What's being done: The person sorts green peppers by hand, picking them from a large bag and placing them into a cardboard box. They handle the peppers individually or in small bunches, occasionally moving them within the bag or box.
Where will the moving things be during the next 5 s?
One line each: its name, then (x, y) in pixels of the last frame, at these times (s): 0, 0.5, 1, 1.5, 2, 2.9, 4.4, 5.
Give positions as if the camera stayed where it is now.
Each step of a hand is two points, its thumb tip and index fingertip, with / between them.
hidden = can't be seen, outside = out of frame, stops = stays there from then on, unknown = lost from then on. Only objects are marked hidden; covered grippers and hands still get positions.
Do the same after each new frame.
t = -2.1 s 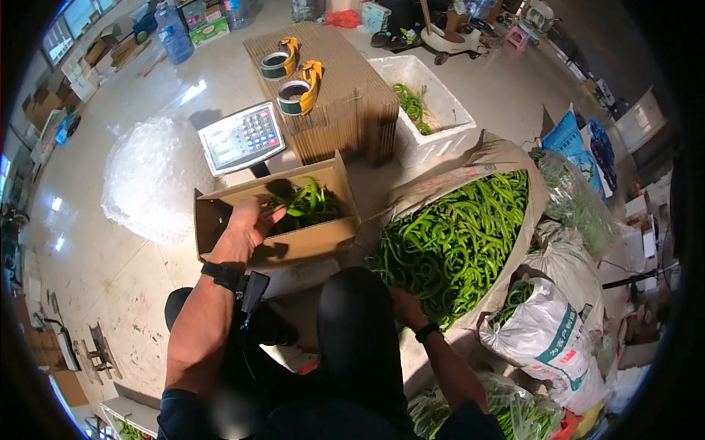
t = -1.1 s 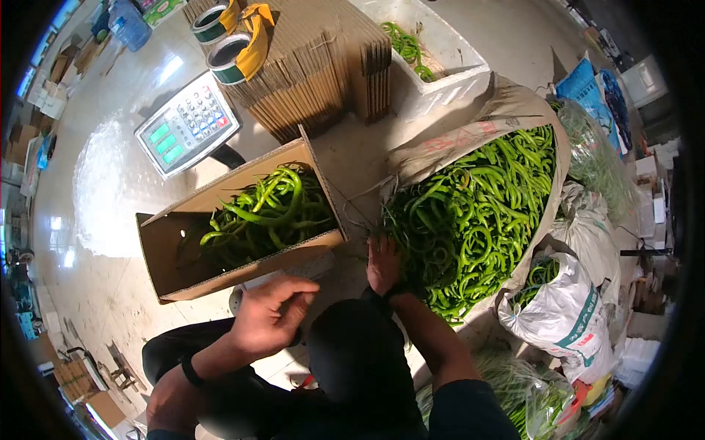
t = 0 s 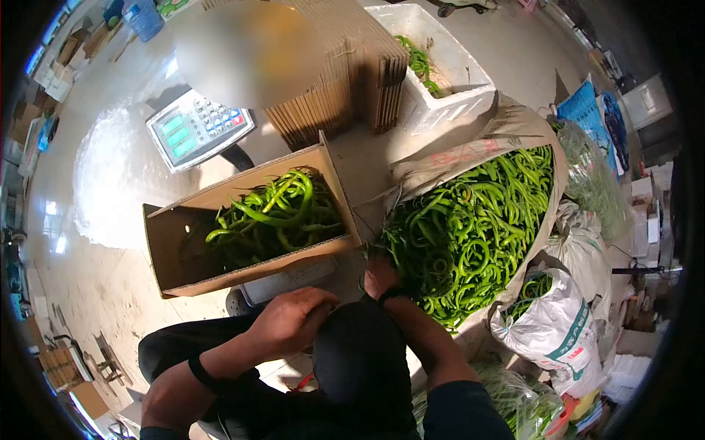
bunch of green peppers: hidden hidden (376, 277) (433, 285) (540, 311) (510, 328) (490, 99) hidden
left hand: (327, 309)/(333, 302) (322, 309)/(330, 302) (324, 309)/(330, 301) (349, 301)/(353, 293) (403, 316)/(405, 302) (438, 336)/(451, 319) (378, 351)/(386, 308) (334, 324)/(340, 302)
right hand: (371, 270)/(375, 259) (362, 260)/(368, 251) (375, 262)/(381, 257) (443, 262)/(442, 256) (569, 292)/(568, 275) (567, 271)/(548, 266) (514, 63)/(521, 60) (403, 273)/(405, 257)

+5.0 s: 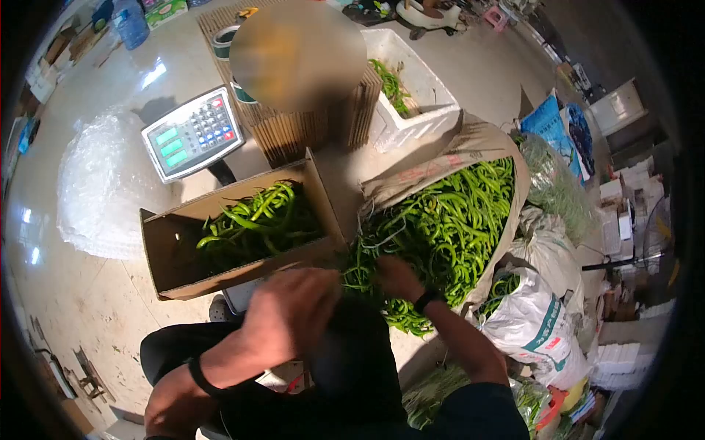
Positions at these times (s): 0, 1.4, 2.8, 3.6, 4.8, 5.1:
bunch of curled green peppers: hidden hidden (483, 265) (465, 290) (456, 299) (453, 299)
left hand: (331, 302)/(336, 281) (315, 314)/(318, 296) (379, 302)/(382, 289) (419, 265)/(425, 250) (448, 313)/(450, 294) (443, 306)/(444, 291)
right hand: (378, 274)/(379, 260) (339, 257)/(349, 243) (517, 243)/(503, 246) (497, 260)/(477, 262) (488, 253)/(482, 263) (471, 260)/(472, 269)

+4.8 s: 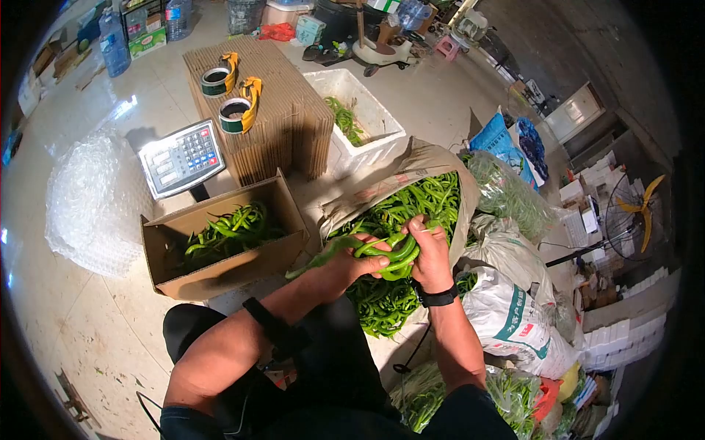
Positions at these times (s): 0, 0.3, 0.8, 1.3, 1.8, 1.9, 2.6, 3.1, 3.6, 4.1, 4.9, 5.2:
bunch of curled green peppers: (394, 255) (394, 259) (403, 265) (420, 267) (471, 271) (477, 273) hidden hidden hidden hidden hidden hidden
curved green pepper: hidden hidden hidden (402, 254) (387, 239) (388, 237) (351, 204) (329, 197) (242, 189) hidden hidden hidden
left hand: (388, 261)/(390, 252) (386, 263)/(387, 256) (391, 275)/(390, 258) (391, 268)/(391, 254) (373, 266)/(383, 237) (372, 266)/(383, 238) (352, 251)/(364, 234) (323, 255)/(342, 236) (259, 232)/(264, 216) (226, 243)/(219, 218) (287, 282)/(289, 265) (291, 286)/(297, 268)
right hand: (412, 219)/(411, 228) (402, 228)/(405, 235) (406, 243)/(409, 236) (438, 227)/(423, 213) (505, 233)/(497, 211) (513, 236)/(506, 214) (416, 260)/(414, 264) (404, 230)/(404, 237) (384, 233)/(383, 235) (382, 134)/(383, 140) (332, 292)/(329, 277) (324, 300)/(330, 283)

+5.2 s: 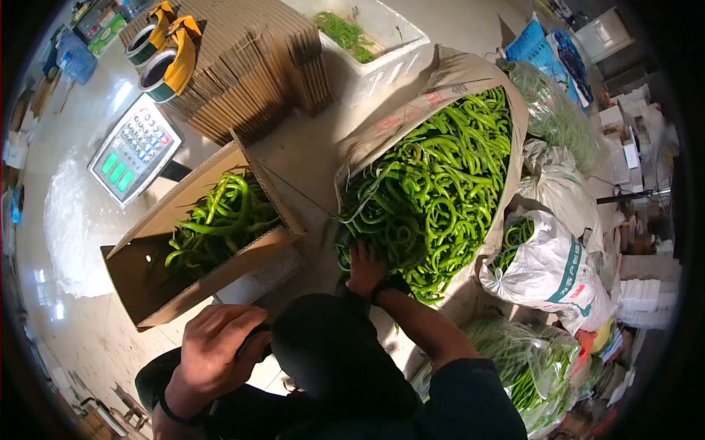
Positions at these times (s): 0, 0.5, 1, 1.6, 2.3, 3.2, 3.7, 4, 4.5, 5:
large bunch of green peppers: hidden hidden (438, 245) (556, 292) (534, 300) (488, 365) (470, 336) (472, 337) (484, 327) (494, 313)
small bunch of long green peppers: hidden hidden hidden hidden hidden hidden (469, 243) (462, 255) (452, 248) (419, 217)
left hand: (265, 337)/(262, 318) (270, 333)/(267, 316) (322, 330)/(322, 310) (464, 347)/(472, 310) (489, 336)/(481, 313) (481, 353)/(546, 310) (434, 256)/(462, 224) (436, 261)/(449, 236) (412, 244)/(420, 217) (380, 218)/(383, 202)
right hand: (349, 271)/(354, 249) (350, 269)/(353, 247) (455, 254)/(448, 236) (585, 294)/(581, 267) (571, 293)/(562, 267) (508, 330)/(483, 307) (504, 310)/(471, 280) (500, 314)/(477, 282) (522, 312)/(495, 294) (549, 296)/(526, 283)

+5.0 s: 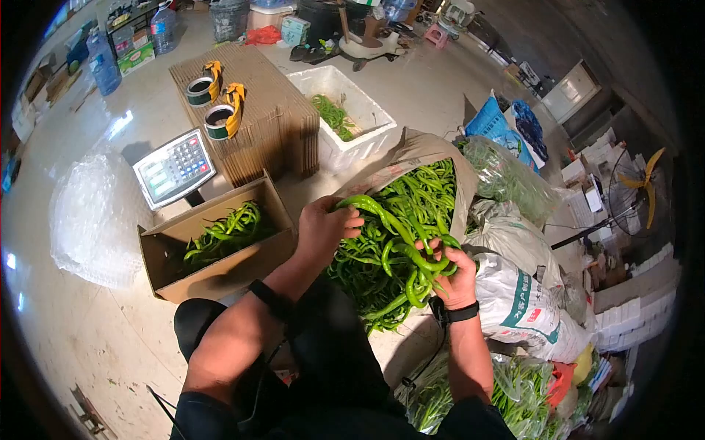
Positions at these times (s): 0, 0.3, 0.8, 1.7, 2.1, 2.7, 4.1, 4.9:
large bunch of green peppers: (419, 264) (427, 266) (435, 266) (435, 250) (424, 248) (424, 254) (426, 251) (464, 242)
small bunch of long green peppers: (369, 207) (366, 203) (355, 195) (371, 221) (371, 232) (379, 244) (247, 205) (319, 239)
left hand: (351, 207)/(353, 204) (346, 204)/(349, 200) (327, 195)/(333, 187) (363, 209)/(366, 208) (374, 212)/(391, 228) (399, 247)/(397, 250) (241, 194)/(252, 202) (324, 223)/(323, 224)
right hand: (451, 250)/(434, 244) (457, 249)/(441, 248) (459, 253)/(443, 248) (448, 248)/(446, 240) (431, 252)/(432, 246) (426, 253)/(429, 244) (442, 240)/(441, 234) (484, 229)/(475, 218)

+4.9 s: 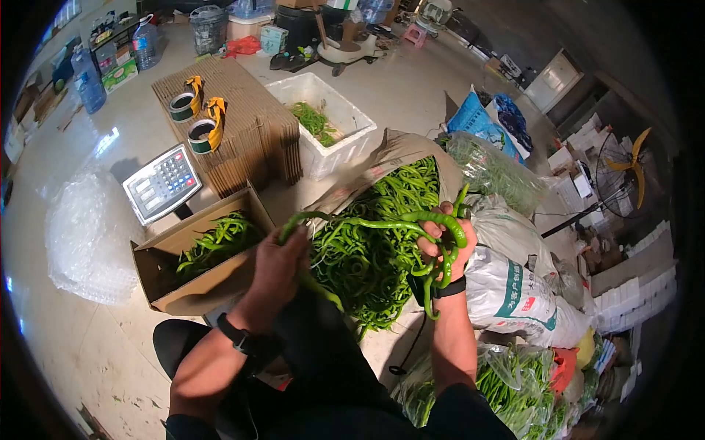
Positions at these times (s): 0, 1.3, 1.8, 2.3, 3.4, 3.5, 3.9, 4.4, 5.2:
large bunch of green peppers: (441, 236) (423, 260) (413, 238) (396, 233) (415, 204) (429, 208) (456, 228) (451, 240) (433, 236)
small bunch of long green peppers: (300, 242) (292, 220) (197, 256) (199, 243) (346, 241) (344, 242) (343, 240) (347, 241) (354, 236)
left hand: (303, 226)/(303, 228) (292, 212)/(291, 216) (172, 237)/(175, 245) (193, 225)/(174, 205) (357, 236)/(359, 228) (354, 232)/(356, 227) (351, 229)/(355, 228) (351, 227)/(355, 224) (365, 248)/(360, 233)
right hand: (460, 222)/(450, 212) (435, 229)/(428, 224) (421, 214)/(412, 217) (404, 209)/(393, 210) (430, 192)/(421, 192) (446, 194)/(437, 194) (470, 226)/(466, 217) (449, 235)/(447, 233) (432, 232)/(436, 227)

